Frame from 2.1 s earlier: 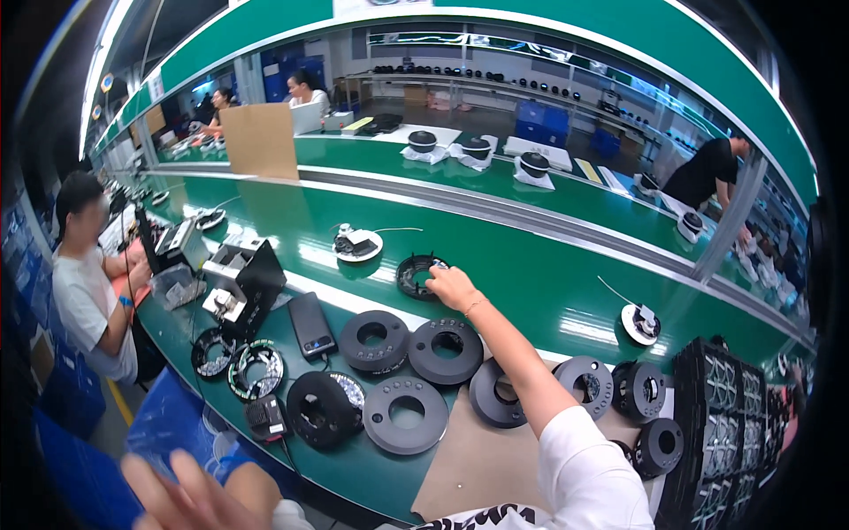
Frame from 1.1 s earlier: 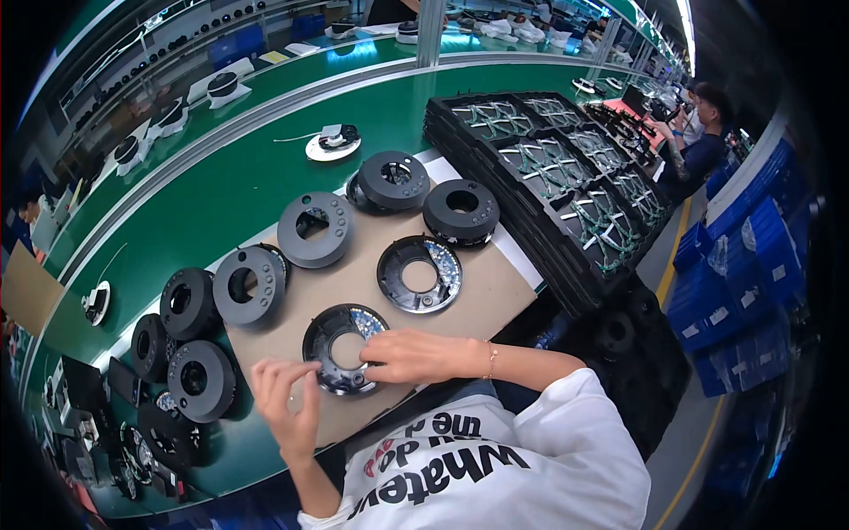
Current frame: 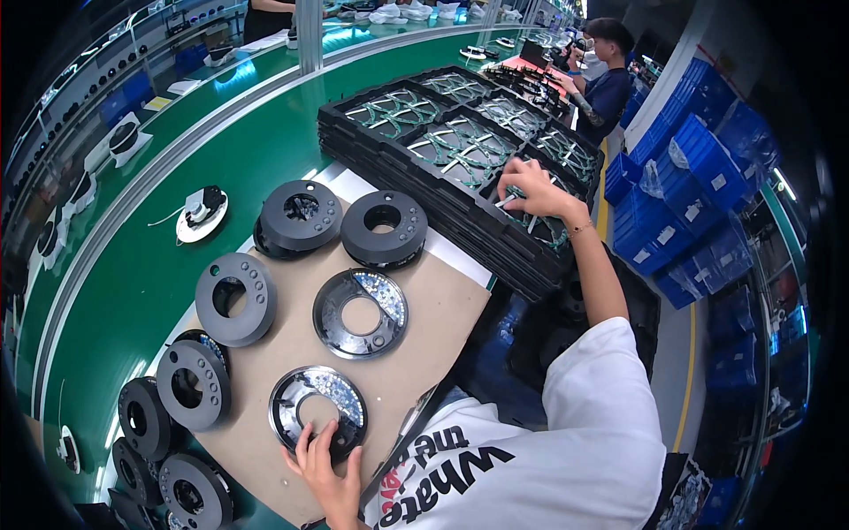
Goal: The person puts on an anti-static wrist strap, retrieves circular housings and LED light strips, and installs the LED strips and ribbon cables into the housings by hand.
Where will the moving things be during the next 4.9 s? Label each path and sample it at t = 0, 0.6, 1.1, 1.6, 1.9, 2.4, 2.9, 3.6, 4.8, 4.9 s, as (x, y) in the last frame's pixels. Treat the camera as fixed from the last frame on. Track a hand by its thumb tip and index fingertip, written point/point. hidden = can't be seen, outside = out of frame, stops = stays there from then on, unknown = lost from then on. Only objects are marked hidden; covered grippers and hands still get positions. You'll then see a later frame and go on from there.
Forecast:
black circular housing with circuit board: (318, 413) (318, 420) (308, 426) (308, 426) (315, 422) (304, 439) (317, 451) stops
curved green LED strips with ribbon cables: (525, 212) (464, 189) (393, 438) (386, 422) (397, 389) (394, 391) (354, 415) (319, 382) stops
left hand: (358, 454)/(334, 429) (336, 459)/(320, 442) (379, 440)/(365, 429) (377, 422)/(358, 414) (360, 426)/(326, 423) (320, 474)/(324, 470) (278, 446)/(274, 428) (305, 486)/(297, 461) (305, 471)/(291, 464) (304, 470)/(295, 465)
right hand: (508, 209)/(504, 198) (478, 207)/(479, 198) (401, 431)/(393, 429) (376, 417)/(357, 404) (388, 376)/(383, 370) (406, 361)/(405, 368) (323, 430)/(325, 427) (305, 442)/(301, 438) (311, 456)/(305, 449) (312, 459)/(305, 452)

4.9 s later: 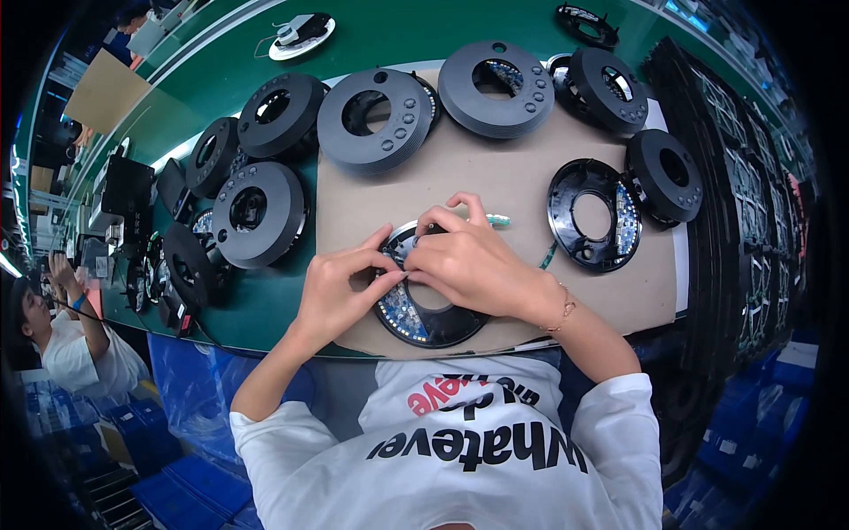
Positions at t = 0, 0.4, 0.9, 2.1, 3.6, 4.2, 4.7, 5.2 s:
curved green LED strips with ribbon cables: (504, 235) (502, 230) (486, 235) stops
left hand: (394, 282)/(391, 271) (390, 271)/(387, 260) (177, 367)/(185, 363) (308, 388)/(306, 375) (241, 396)/(245, 384) (228, 425)/(207, 413) (237, 382)/(204, 382) (249, 383)/(230, 364)
right hand: (417, 281)/(419, 270) (427, 273)/(421, 266) (480, 263)/(469, 249) (230, 429)/(218, 364) (260, 388)/(246, 384) (220, 378)/(214, 382) (246, 394)/(234, 383) (253, 393)/(232, 393)

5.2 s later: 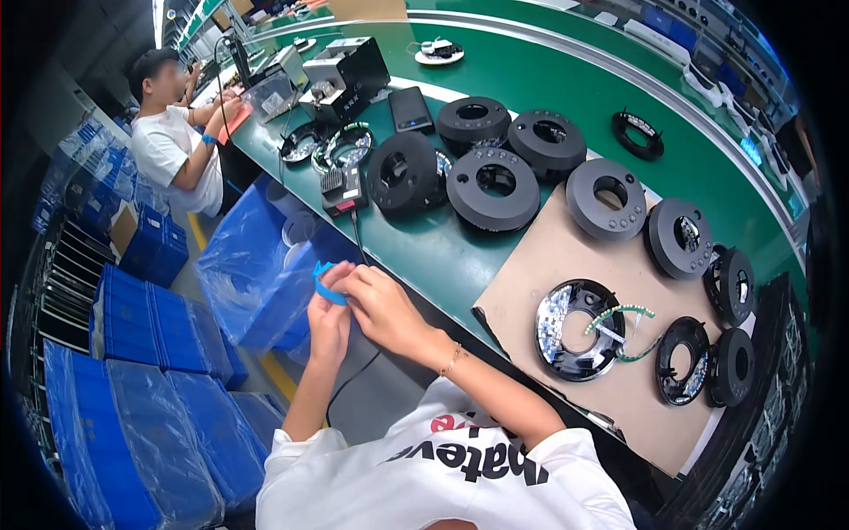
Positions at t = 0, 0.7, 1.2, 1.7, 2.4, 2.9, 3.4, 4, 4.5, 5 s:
black circular housing with circuit board: (638, 135) (638, 135) (638, 135) (638, 135) (638, 135) (638, 135) (638, 135) (638, 135) (504, 65) (511, 60)
left hand: (346, 293)/(342, 266) (395, 301)/(411, 323) (438, 343)/(446, 346) (444, 305)/(456, 302) (423, 302)/(429, 291) (448, 315)/(450, 306) (449, 322)/(450, 309) (460, 327)/(462, 309) (461, 336)/(465, 311) (447, 307)/(394, 294)
right hand: (351, 302)/(337, 287) (407, 327)/(417, 322) (443, 350)/(445, 346) (447, 332)/(454, 318) (431, 316)/(434, 306) (443, 327)/(444, 320) (427, 345)/(424, 341) (454, 417)/(440, 409) (540, 84)/(532, 77) (528, 78)/(523, 71)

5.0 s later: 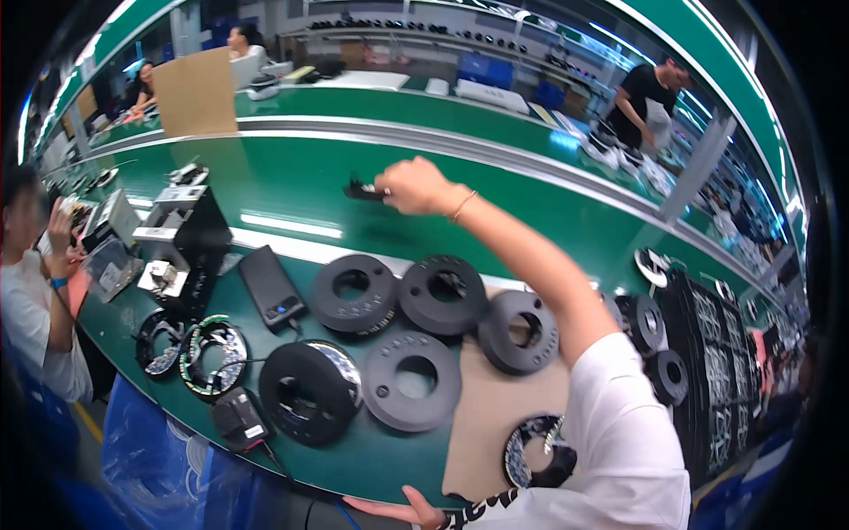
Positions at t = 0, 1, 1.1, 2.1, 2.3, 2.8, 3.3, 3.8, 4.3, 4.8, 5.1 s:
curved green LED strips with ribbon cables: (573, 424) (573, 424) (573, 424) (559, 436) (555, 435) (594, 434) (562, 445) (560, 448) (559, 451) (557, 454) (544, 456)
black circular housing with circuit board: (375, 191) (644, 410) (638, 406) stops
left hand: (404, 487)/(342, 494) (496, 460)/(511, 426) (503, 459)/(517, 425) (510, 464)/(504, 425) (508, 454)/(506, 413) (515, 454)/(499, 411) (517, 447)/(506, 413) (529, 445)/(527, 417) (530, 445)/(529, 426) (518, 443)/(503, 421) (521, 446)/(507, 423)
right hand: (391, 203)/(383, 194) (675, 418)/(660, 401) (671, 410)/(657, 399) (544, 453)/(543, 446) (534, 461)/(532, 456) (585, 423)/(578, 417) (549, 444)/(553, 402) (552, 437)/(559, 394) (545, 439)/(552, 399) (558, 456)/(562, 444) (538, 457)/(544, 448)

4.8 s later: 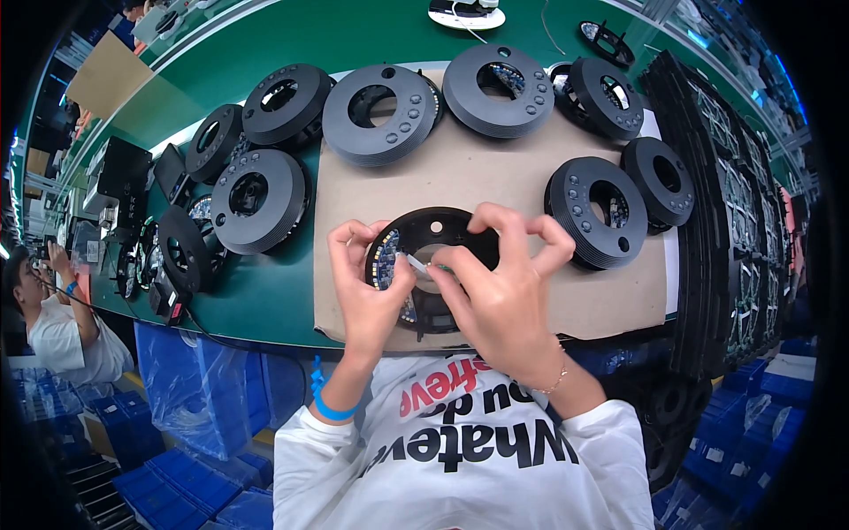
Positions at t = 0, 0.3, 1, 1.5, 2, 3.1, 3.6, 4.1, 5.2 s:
black circular housing with circuit board: (432, 269) (432, 266) (437, 266) (436, 268) (433, 265) (443, 252) stops
curved green LED strips with ribbon cables: (438, 276) (436, 277) (445, 268) (453, 259) (449, 238) (449, 237) (452, 237) (454, 235) (471, 235)
left hand: (407, 259)/(369, 228) (407, 262)/(367, 230) (395, 257)/(391, 238) (408, 262)/(404, 256) (405, 274)/(379, 216) (427, 283)/(381, 229) (427, 285)/(374, 231) (428, 286)/(373, 235) (423, 285)/(362, 231)
right hand: (454, 278)/(450, 260) (437, 279)/(440, 267) (459, 267)/(456, 262) (429, 270)/(429, 254) (441, 244)/(442, 237) (438, 259)/(443, 253) stops

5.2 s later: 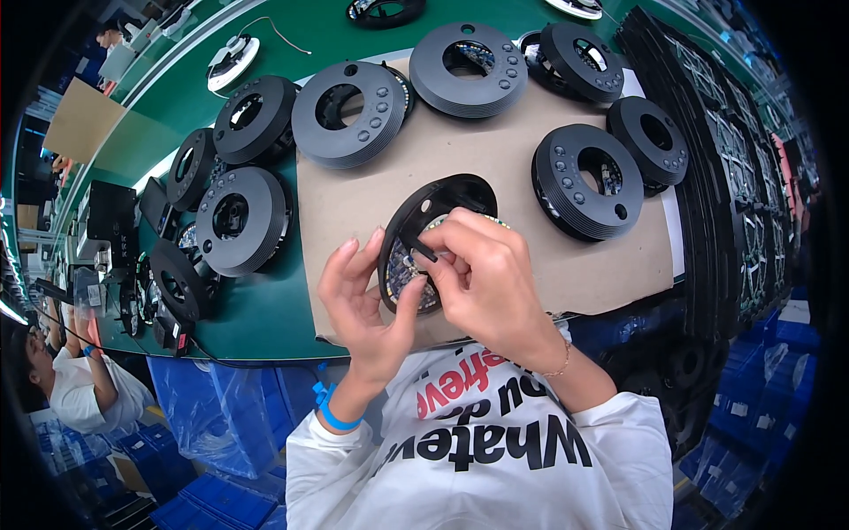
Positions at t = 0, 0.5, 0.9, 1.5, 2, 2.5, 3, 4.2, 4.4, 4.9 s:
black circular housing with circuit board: (436, 245) (428, 256) (425, 259) (387, 160) outside outside stops
curved green LED strips with ribbon cables: (458, 225) (438, 237) (432, 240) (463, 168) outside outside stops
black circular housing with circuit board: (386, 9) (386, 9) (386, 9) (386, 9) (386, 9) (292, 46) outside (487, 220) (482, 211) (482, 211)
curved green LED strips with ribbon cables: hidden hidden hidden hidden hidden hidden hidden (700, 97) (522, 199) (443, 267)
left hand: (418, 282)/(346, 238) (397, 270)/(378, 229) (398, 271)/(374, 245) (324, 139)/(299, 89) (293, 30)/(268, 27) (309, 82)/(301, 57) (268, 11)/outside (502, 247)/(504, 174) (511, 253)/(513, 166) (468, 292)/(481, 254)
right hand: (434, 258)/(431, 250) (424, 262)/(424, 253) (422, 270)/(421, 259) (555, 159)/(564, 42) outside (438, 11)/(453, 12) (717, 160)/(716, 136) (730, 126)/(724, 114) (578, 206)/(565, 190) (603, 249)/(642, 221)

